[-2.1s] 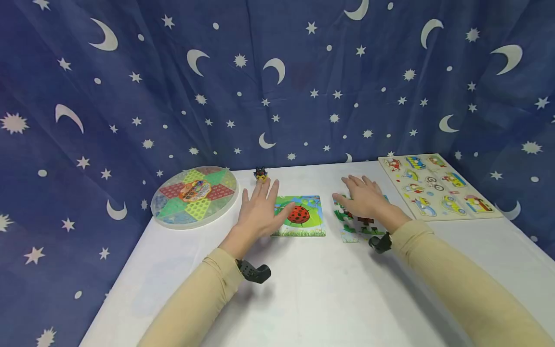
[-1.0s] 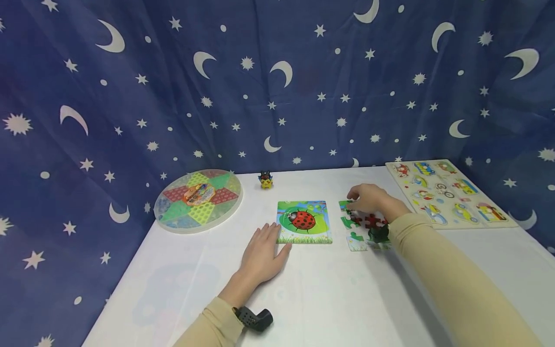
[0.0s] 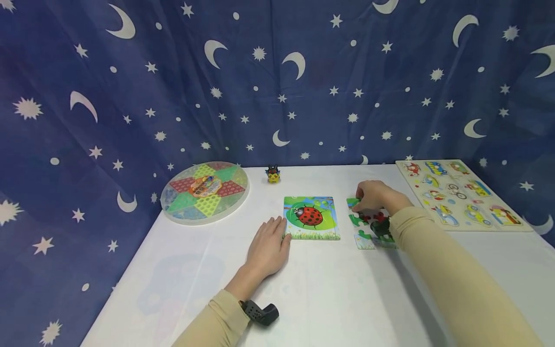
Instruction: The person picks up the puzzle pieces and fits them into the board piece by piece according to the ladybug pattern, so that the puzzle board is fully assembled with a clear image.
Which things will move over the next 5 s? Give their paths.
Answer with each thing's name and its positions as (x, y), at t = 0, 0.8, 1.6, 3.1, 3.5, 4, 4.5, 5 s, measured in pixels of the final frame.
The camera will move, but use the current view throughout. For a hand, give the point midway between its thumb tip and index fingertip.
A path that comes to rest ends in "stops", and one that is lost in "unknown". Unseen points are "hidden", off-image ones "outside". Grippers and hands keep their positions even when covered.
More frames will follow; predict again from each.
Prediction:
green and blue corner puzzle piece: (352, 203) (351, 201) (323, 203) (294, 204) stops
right hand: (355, 205) (352, 202) (325, 200) (301, 204) (299, 204) (300, 204) (300, 203) (306, 200)

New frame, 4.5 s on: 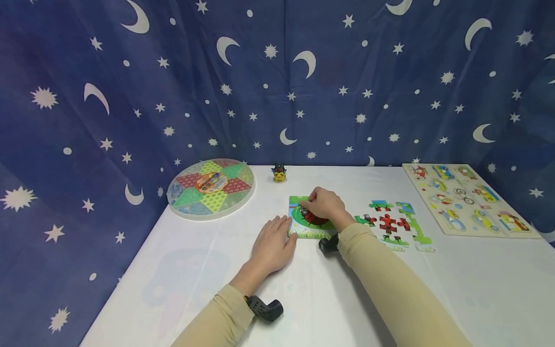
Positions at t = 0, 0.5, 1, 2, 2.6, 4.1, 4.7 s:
blue-topped edge puzzle piece: (381, 205) (381, 205) (381, 205) (381, 205) (380, 205) (373, 201) (354, 200)
right hand: (306, 202) (312, 199) (334, 199) (377, 199) (383, 207) (376, 199) (356, 197)

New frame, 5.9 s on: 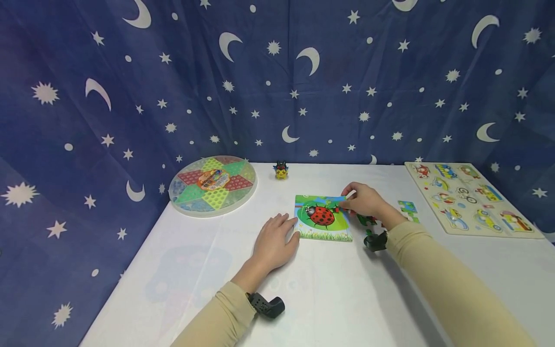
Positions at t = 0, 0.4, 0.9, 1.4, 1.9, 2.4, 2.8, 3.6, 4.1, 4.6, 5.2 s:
blue-topped edge puzzle piece: (336, 202) (332, 202) (327, 202) (322, 202) stops
right hand: (340, 201) (336, 203) (332, 203) (327, 203) (324, 201) (323, 202) (323, 202) (329, 199) (347, 199) (361, 199) (376, 200)

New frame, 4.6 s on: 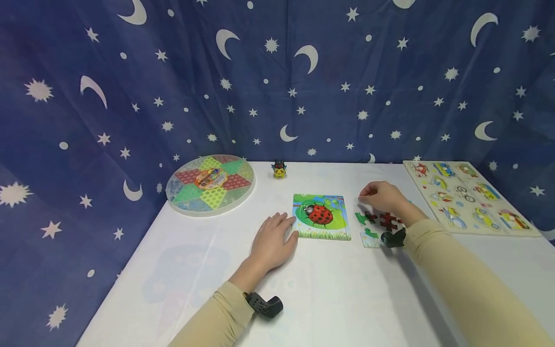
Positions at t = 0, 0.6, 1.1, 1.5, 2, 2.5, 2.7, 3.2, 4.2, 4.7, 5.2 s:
blue and lime corner puzzle piece: (405, 205) (405, 205) (405, 205) (405, 205) (405, 205) (405, 204) (405, 205) (405, 203) (388, 199) (375, 197) (365, 200)
right hand: (359, 198) (374, 199) (381, 199) (394, 199) (403, 203) (407, 207) (407, 207) (407, 206) (389, 192) (376, 191) (365, 194)

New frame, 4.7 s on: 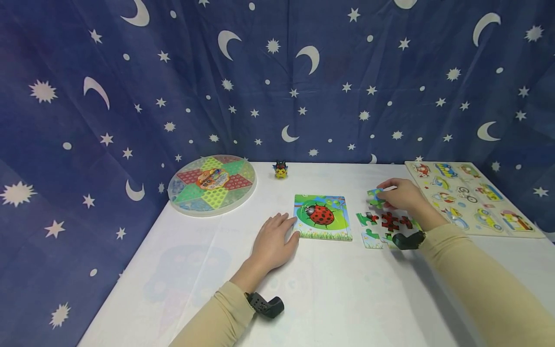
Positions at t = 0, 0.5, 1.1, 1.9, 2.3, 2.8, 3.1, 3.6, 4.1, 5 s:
blue and lime corner puzzle piece: (376, 198) (367, 200) (356, 202) (342, 203) (338, 202) stops
right hand: (377, 191) (366, 194) (355, 199) (342, 202) (339, 202) (335, 202) (335, 204) (340, 201) (354, 204) (367, 215)

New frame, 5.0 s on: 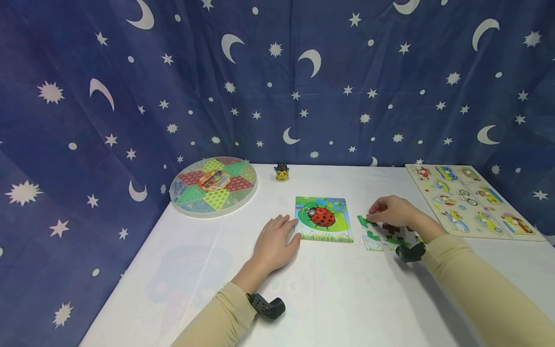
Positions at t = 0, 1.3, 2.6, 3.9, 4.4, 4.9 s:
green ladybug-head puzzle piece: (368, 221) (360, 218) (341, 213) (313, 215) (309, 215) (307, 213)
right hand: (367, 217) (362, 215) (340, 213) (317, 215) (311, 214) (309, 215)

